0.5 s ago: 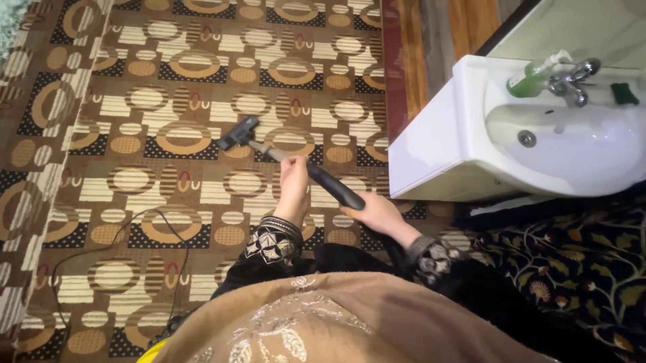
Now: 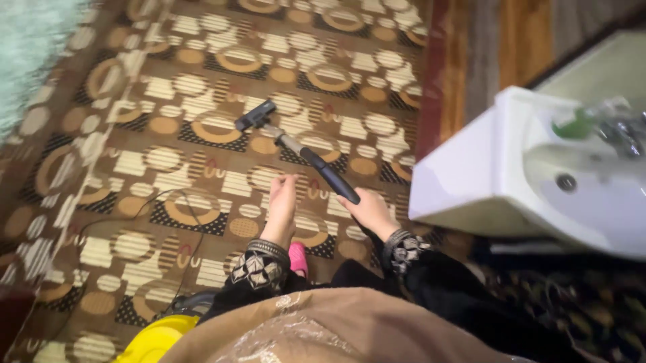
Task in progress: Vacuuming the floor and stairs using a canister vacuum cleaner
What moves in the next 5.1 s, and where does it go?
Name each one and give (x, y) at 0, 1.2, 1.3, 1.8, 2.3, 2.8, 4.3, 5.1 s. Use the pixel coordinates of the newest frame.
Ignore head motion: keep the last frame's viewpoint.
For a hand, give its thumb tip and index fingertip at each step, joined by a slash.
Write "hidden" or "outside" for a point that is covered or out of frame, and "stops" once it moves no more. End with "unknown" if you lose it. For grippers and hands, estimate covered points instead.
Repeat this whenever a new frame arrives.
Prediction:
vacuum wand with black handle and floor nozzle: (306, 154) (289, 164) (276, 156) (166, 78) (157, 62) outside outside outside
left hand: (296, 175)/(292, 177) (289, 199)/(291, 200) (280, 189)/(283, 190) (160, 140)/(169, 144) (143, 99)/(152, 106) (85, 7)/(93, 18) outside outside
right hand: (335, 198)/(349, 203) (332, 209)/(349, 216) (313, 196)/(328, 204) (191, 113)/(214, 125) (184, 99)/(201, 112) (148, 7)/(165, 26) outside outside

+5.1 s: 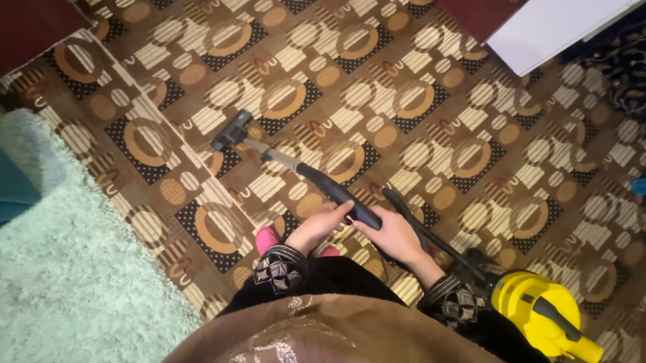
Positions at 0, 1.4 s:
left hand: (352, 201)/(344, 214) (293, 188)/(299, 194)
right hand: (353, 223)/(366, 221) (338, 223)/(352, 221)

